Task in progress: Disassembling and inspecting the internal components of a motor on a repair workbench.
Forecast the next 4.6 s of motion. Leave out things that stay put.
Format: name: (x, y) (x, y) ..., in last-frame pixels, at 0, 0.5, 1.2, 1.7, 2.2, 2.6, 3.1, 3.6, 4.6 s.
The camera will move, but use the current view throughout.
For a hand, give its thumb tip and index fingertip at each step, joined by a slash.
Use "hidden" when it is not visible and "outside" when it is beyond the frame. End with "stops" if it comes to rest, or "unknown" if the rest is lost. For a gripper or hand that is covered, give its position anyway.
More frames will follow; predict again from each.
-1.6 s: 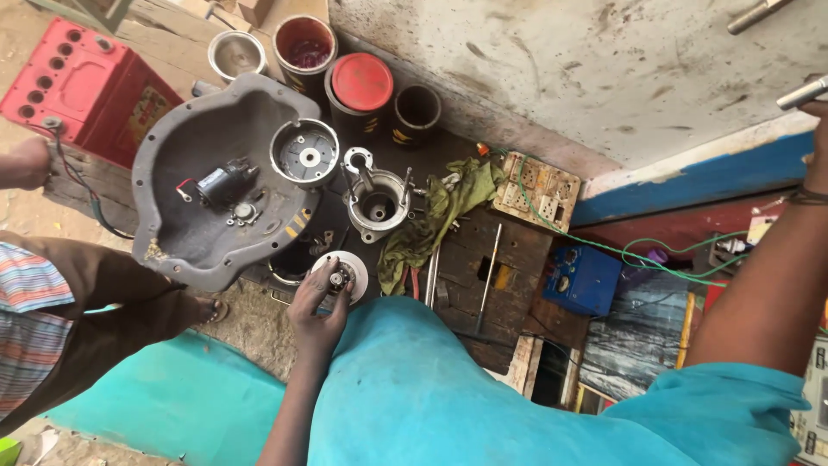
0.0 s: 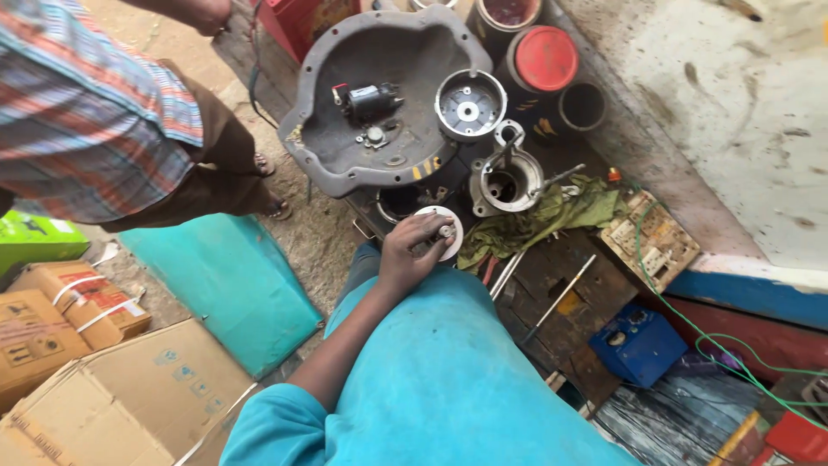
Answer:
yellow T-handle socket wrench: hidden outside outside (669, 321) (567, 199) (539, 186) (532, 185) stops
motor armature with round white plate: (439, 234) (433, 232) (438, 232) (437, 227) (418, 221) stops
left hand: (450, 240)/(448, 219) (436, 239)/(434, 219) (437, 236)/(436, 215) (450, 234)/(448, 215) (444, 234)/(439, 209) stops

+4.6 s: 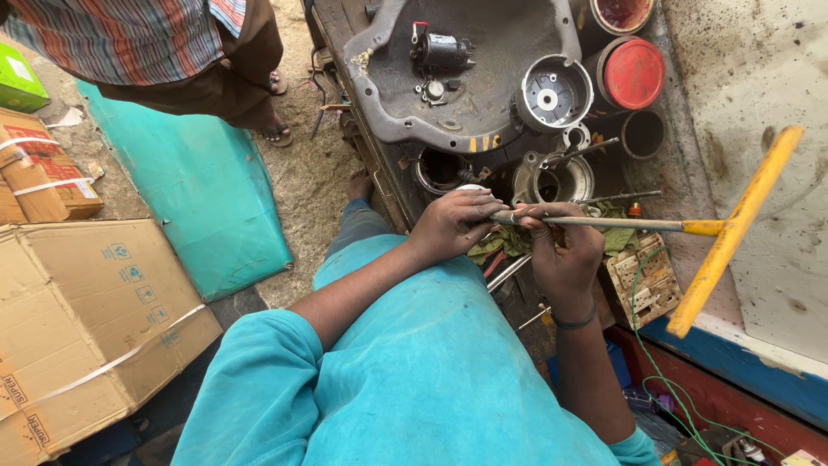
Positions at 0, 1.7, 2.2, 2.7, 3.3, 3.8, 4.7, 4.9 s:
yellow T-handle socket wrench: (644, 224) (638, 301) (734, 156) (717, 152) (724, 137) (622, 197) (674, 198) (638, 213)
left hand: (495, 230)/(503, 207) outside/(765, 213) (816, 296)/(799, 289) unknown
right hand: (524, 214)/(527, 210) (524, 214)/(530, 205) (527, 211)/(532, 201) (527, 215)/(531, 209) (518, 207)/(523, 197) (517, 201)/(521, 195) (547, 205)/(552, 200) (558, 252)/(558, 247)

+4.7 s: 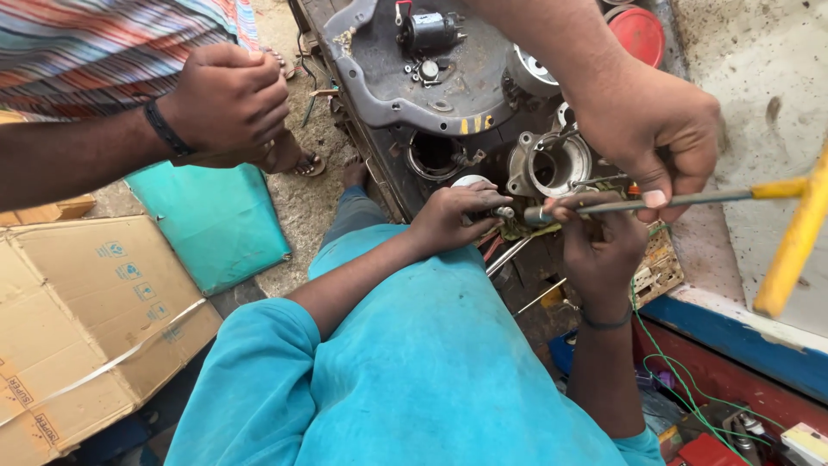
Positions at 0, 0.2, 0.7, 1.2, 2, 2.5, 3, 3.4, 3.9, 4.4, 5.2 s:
yellow T-handle socket wrench: (699, 198) (659, 209) outside outside hidden hidden hidden hidden hidden hidden hidden
red-handled pliers: (490, 245) (490, 245) (490, 245) (490, 245) (490, 245) (497, 274) (504, 305) (524, 291) (516, 281) stops
motor armature with round white plate: (475, 197) (473, 196) (495, 181) (465, 201) (518, 217) (521, 229) (511, 226) (502, 227) (499, 228) (511, 233) (506, 242)
left hand: (495, 225)/(510, 199) (491, 221)/(503, 195) (486, 191)/(491, 168) (464, 204)/(474, 183) (515, 228)/(528, 204) (526, 248)/(532, 221) (521, 250)/(516, 218) (501, 252)/(507, 222) (492, 247)/(504, 223) (516, 246)/(539, 221) (522, 231)/(527, 221)
right hand: (559, 205)/(565, 200) (572, 250)/(572, 245) outside outside (532, 280)/(529, 282) (481, 252)/(510, 251) (499, 317)/(494, 316) (505, 323)/(518, 309) (496, 309)/(512, 305) (489, 311)/(508, 306) (491, 316)/(511, 306)

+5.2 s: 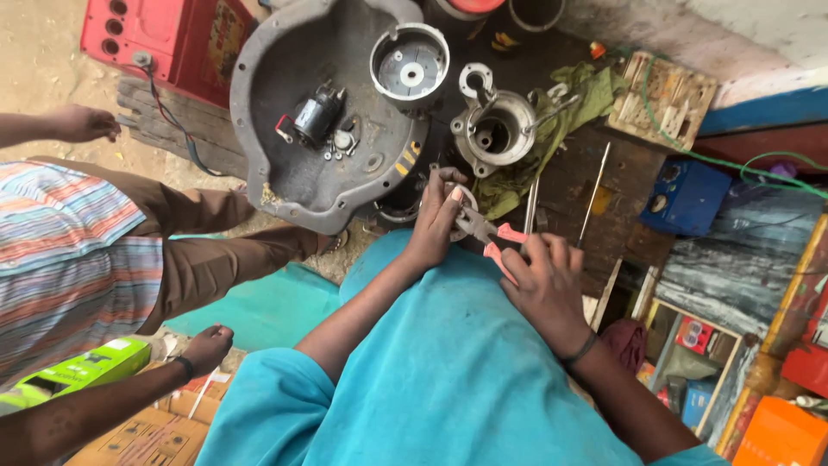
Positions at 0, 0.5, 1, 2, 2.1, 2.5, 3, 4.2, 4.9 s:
red-handled pliers: (493, 238) (497, 240) (497, 251) (552, 238) (556, 239) (540, 247) (496, 255) (455, 251) (430, 232)
motor armature with round white plate: (455, 211) (456, 212) (455, 214) (463, 204) (463, 203) (458, 193) (460, 193) (449, 192) (440, 181)
left hand: (456, 194)/(459, 177) (458, 191)/(462, 179) (455, 191)/(465, 179) (477, 209)/(467, 182) (475, 206)/(466, 178) (469, 195)/(459, 168) (468, 198)/(454, 168) (463, 198)/(444, 172) (454, 186)/(435, 160)
right hand: (499, 277)/(503, 259) (500, 277)/(504, 257) (501, 280)/(501, 258) (533, 250)/(527, 236) (543, 250)/(531, 243) (555, 254)/(530, 254) (507, 267)/(489, 270) (490, 246)/(465, 249) (471, 240)/(455, 246)

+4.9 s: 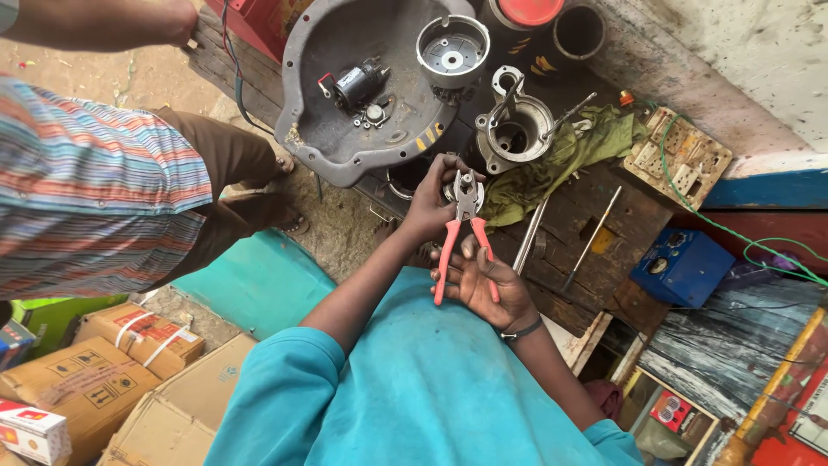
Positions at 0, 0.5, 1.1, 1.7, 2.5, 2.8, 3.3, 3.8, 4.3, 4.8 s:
red-handled pliers: (466, 228) (466, 233) (475, 241) (485, 243) (481, 241) (476, 244) (479, 247) (478, 242) (479, 236) (475, 227)
left hand: (476, 201)/(464, 173) (475, 201)/(465, 174) (478, 204)/(469, 178) (488, 207)/(480, 183) (489, 230)/(501, 258) (502, 243)/(501, 259) (497, 237)/(506, 258) (502, 241)/(500, 256) (514, 243)/(504, 262) (510, 234)/(501, 249)
right hand: (485, 252)/(469, 254) (476, 258)/(437, 255) (474, 268)/(455, 267) (486, 281)/(467, 272) (484, 280)/(465, 276) (484, 269)/(453, 274) (478, 284)/(456, 287) (486, 284)/(457, 288) (475, 279)/(453, 287) (471, 268)/(458, 277)

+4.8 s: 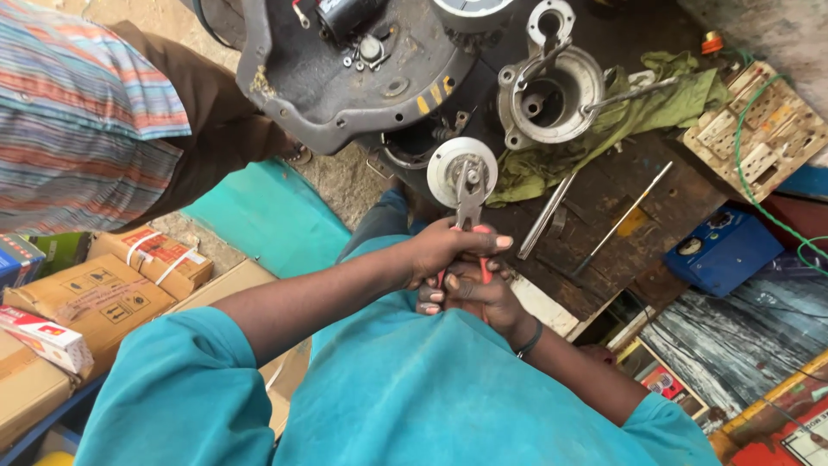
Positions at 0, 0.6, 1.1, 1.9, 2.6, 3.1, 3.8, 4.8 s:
red-handled pliers: (467, 225) (469, 217) (478, 240) (497, 281) (519, 255) (533, 228) (540, 232) (530, 210)
motor armature with round white plate: (462, 172) (462, 172) (462, 172) (472, 187) (479, 190) (477, 189) (474, 200) (473, 203)
left hand: (507, 242)/(493, 256) (505, 240)/(495, 254) (457, 198)/(454, 179) (480, 220)/(483, 185) (481, 203)/(484, 178) (483, 193)/(488, 171) (491, 216)/(469, 199) (504, 241)/(514, 215)
right hand: (454, 276)/(437, 283) (444, 282)/(431, 276) (467, 286)/(440, 285) (456, 340)/(438, 274) (486, 289)/(486, 253) (521, 254)/(531, 232) (543, 268)/(549, 251) (535, 234)/(551, 232)

